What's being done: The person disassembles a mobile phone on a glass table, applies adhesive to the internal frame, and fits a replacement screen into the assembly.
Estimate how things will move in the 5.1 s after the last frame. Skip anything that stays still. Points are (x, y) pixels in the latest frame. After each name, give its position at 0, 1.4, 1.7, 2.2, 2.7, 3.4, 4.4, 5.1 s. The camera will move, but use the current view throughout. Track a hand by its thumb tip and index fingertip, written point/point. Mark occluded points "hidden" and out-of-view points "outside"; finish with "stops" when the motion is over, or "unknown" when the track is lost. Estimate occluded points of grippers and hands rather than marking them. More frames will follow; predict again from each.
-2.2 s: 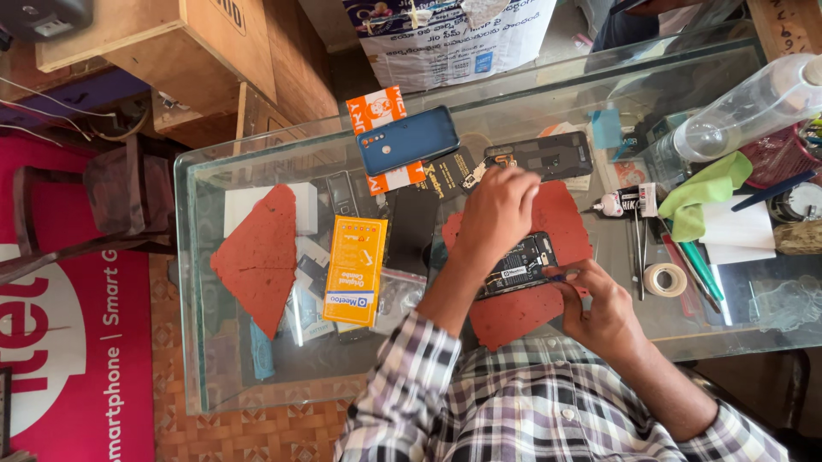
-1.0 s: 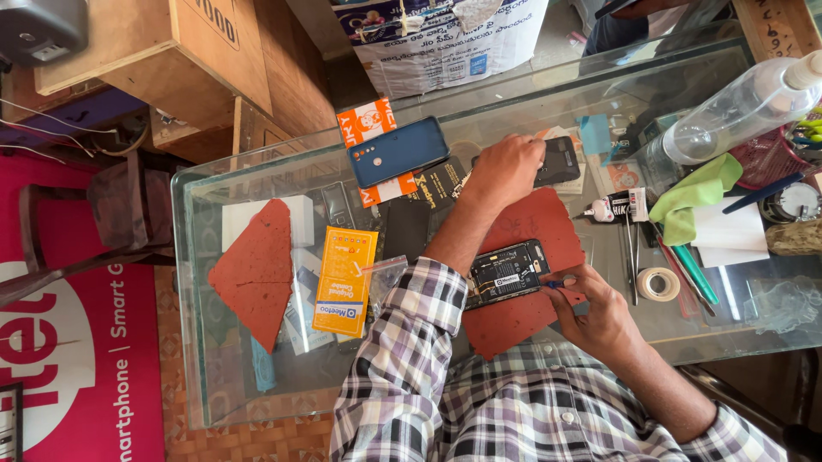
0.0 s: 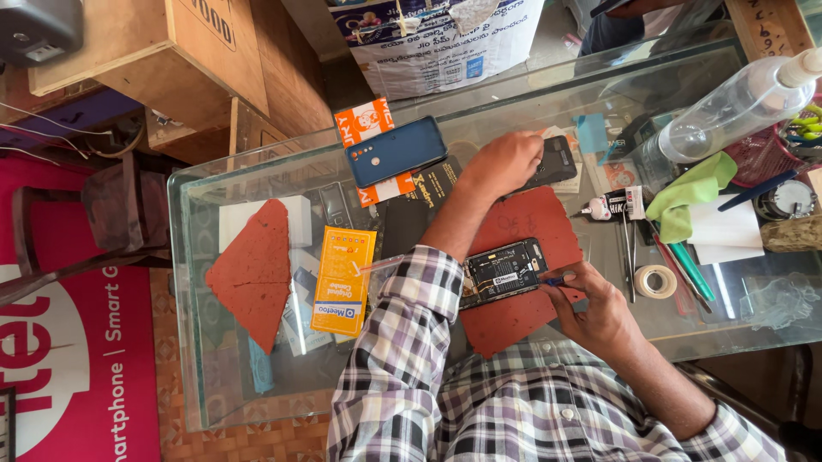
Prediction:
blue precision screwdriver: (555, 281) (614, 272) (594, 306) (585, 303) (560, 273) (557, 268) stops
left hand: (537, 157)/(534, 156) (512, 278)/(491, 260) (534, 303)/(506, 284) (542, 302)/(510, 284) (529, 286)/(525, 259) (474, 266)/(471, 250) (490, 297)/(453, 244) (493, 300)/(455, 243)
right hand: (549, 290)/(562, 276) (596, 280)/(653, 269) (576, 313)/(634, 295) (571, 309)/(614, 297) (564, 282)/(583, 276) (550, 278)/(571, 264) (541, 281)/(569, 256) (539, 282)/(569, 266)

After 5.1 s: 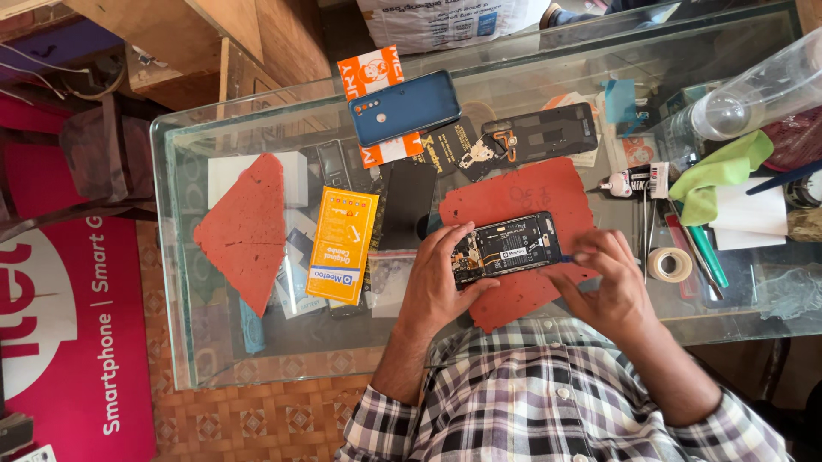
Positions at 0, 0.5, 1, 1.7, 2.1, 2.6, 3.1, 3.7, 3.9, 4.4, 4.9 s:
blue precision screwdriver: (569, 258) (569, 258) (574, 261) (670, 242) (673, 252) (666, 250) (639, 250) (624, 278) (613, 272) (601, 215) (601, 216)
opened phone body with exposed battery: (505, 248) (504, 249) (504, 249) (529, 248) stops
left hand: (501, 285)/(465, 223) (496, 286)/(469, 223) (497, 285)/(470, 226) (535, 234)/(527, 196) (552, 140)/(552, 140) (579, 136)/(575, 128) (546, 230)/(525, 207) (559, 272)/(532, 251) (563, 267)/(537, 247) (560, 233)/(559, 198) (557, 238)/(554, 197)
right hand: (552, 268)/(589, 254) (559, 262)/(592, 249) (564, 261)/(592, 251) (644, 248)/(713, 244) (645, 259)/(720, 251) (642, 258)/(716, 248) (626, 258)/(686, 254) (603, 279)/(671, 277) (604, 278)/(656, 281) (601, 221)/(631, 220) (582, 220)/(627, 210)

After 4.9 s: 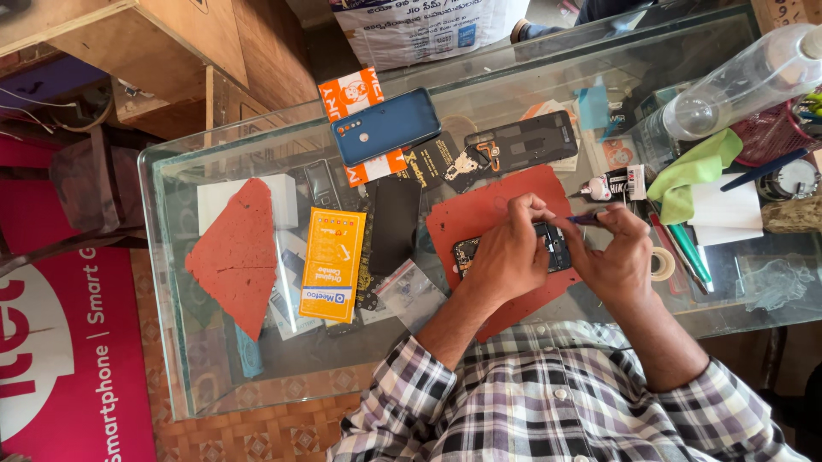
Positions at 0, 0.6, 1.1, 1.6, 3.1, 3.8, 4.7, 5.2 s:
blue precision screwdriver: (582, 219) (566, 211) (566, 216) (573, 214) (575, 214) (573, 213) (610, 237) (621, 236)
left hand: (542, 244)/(535, 204) (552, 277)/(553, 232) (553, 275)/(555, 228) (553, 273)/(553, 229) (550, 273)/(550, 230) (549, 277)/(548, 233) (549, 271)/(550, 227) (554, 271)/(553, 219)
right hand: (565, 224)/(605, 213) (558, 220)/(592, 199) (560, 223)/(596, 203) (564, 216)/(595, 202) (562, 218)/(597, 206) (569, 216)/(601, 206) (596, 243)/(641, 239) (610, 241)/(661, 235)

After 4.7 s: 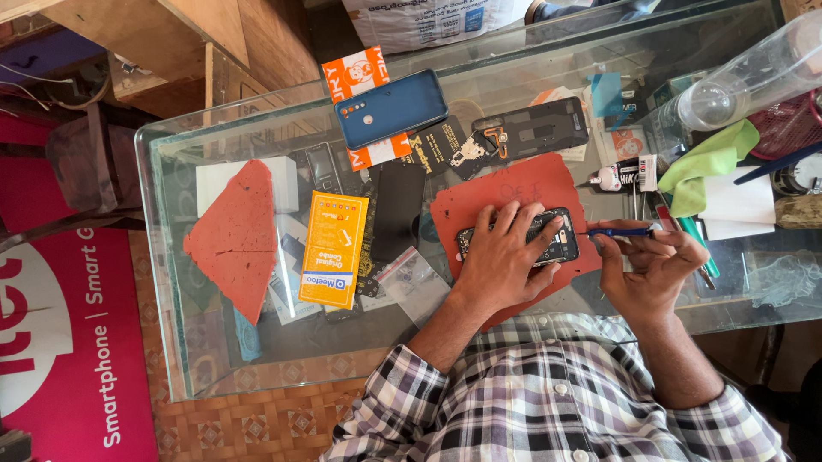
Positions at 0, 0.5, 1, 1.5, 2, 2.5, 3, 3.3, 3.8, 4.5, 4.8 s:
blue precision screwdriver: (619, 232) (631, 231) (654, 236) (652, 234) (658, 233) (660, 236) (644, 250) (632, 282) (604, 291) (583, 233) (583, 232)
left hand: (555, 265)/(557, 220) (560, 265)/(561, 213) (535, 137)/(527, 129) (544, 120)/(539, 119) (544, 144)/(538, 142) (560, 142)/(558, 146) (538, 207)/(527, 196) (544, 279)/(522, 262) (547, 285)/(522, 258) (544, 252)/(542, 220) (541, 254)/(542, 218)
right hand: (604, 237)/(652, 235) (618, 236)/(673, 232) (636, 242)/(693, 245) (635, 243)/(694, 239) (638, 242)/(698, 237) (639, 243)/(701, 240) (625, 256)/(690, 253) (599, 287)/(660, 278) (581, 290)/(618, 288) (580, 240)/(609, 235) (579, 239)/(610, 234)

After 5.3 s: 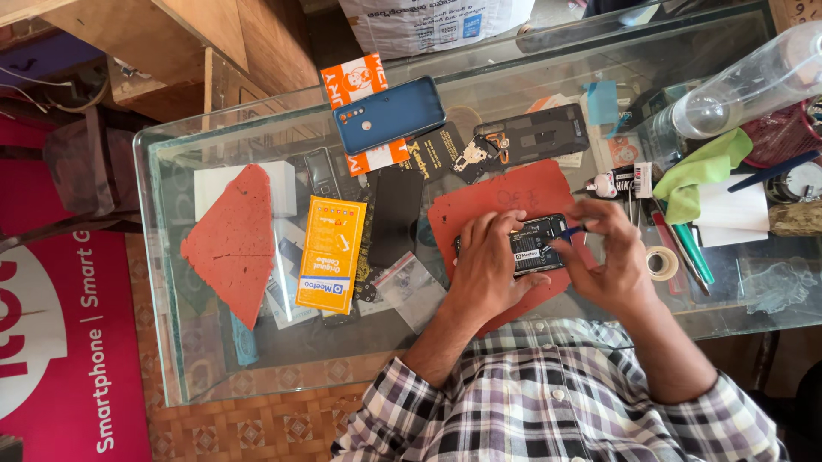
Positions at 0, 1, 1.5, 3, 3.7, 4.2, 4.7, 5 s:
blue precision screwdriver: (570, 231) (569, 234) (570, 231) (647, 210) stops
left hand: (553, 284)/(514, 212) (549, 273)/(522, 216) (549, 273)/(525, 221) (403, 283)/(394, 270) (476, 305)/(446, 261) (486, 295)/(456, 242) (491, 296)/(456, 237) (485, 290)/(452, 237)
right hand: (562, 240)/(601, 221) (562, 236)/(589, 227) (565, 237)/(597, 220) (507, 289)/(505, 231) (519, 290)/(507, 235) (518, 287)/(506, 232) (494, 267)/(493, 258) (491, 264)/(488, 254)

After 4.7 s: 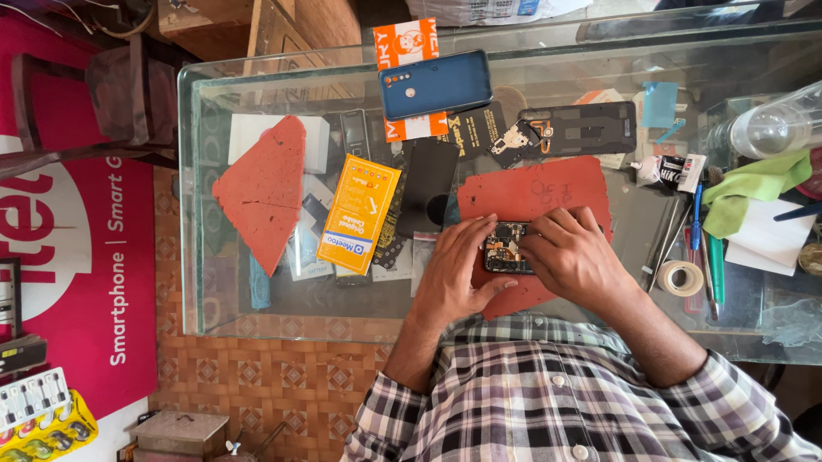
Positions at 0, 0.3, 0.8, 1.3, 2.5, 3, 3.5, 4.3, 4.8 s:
replacement phone screen: (426, 187) (426, 187) (426, 187) (426, 187) (406, 176) (465, 211) (553, 242) (545, 254) (531, 257)
small clear zip bag: (424, 259) (424, 259) (424, 259) (424, 259) (424, 259) (424, 259) (341, 288) (400, 206) (358, 274)
flat yellow Meetoo box: (360, 213) (360, 213) (360, 213) (360, 213) (360, 213) (360, 213) (360, 213) (328, 188) (331, 183)
black Super X packet: (471, 132) (471, 132) (471, 132) (471, 132) (471, 132) (471, 132) (471, 132) (471, 132) (416, 193)
black and gold patterned packet: (392, 223) (392, 223) (392, 223) (392, 223) (392, 223) (392, 223) (392, 223) (349, 242) (331, 271)
left hand: (519, 285)/(493, 220) (513, 278)/(489, 220) (514, 278)/(493, 224) (508, 272)/(489, 227) (388, 194)/(390, 187) (451, 234)/(455, 217) (361, 303)/(332, 289) (427, 212)/(395, 188) (444, 249)/(419, 217)
right hand: (526, 256)/(527, 247) (522, 253)/(522, 243) (644, 173)/(657, 177) (613, 136)/(612, 129) (549, 285)/(555, 225) (540, 287)/(555, 224) (558, 246)/(558, 227) (551, 256)/(548, 238) (537, 259)/(536, 242)

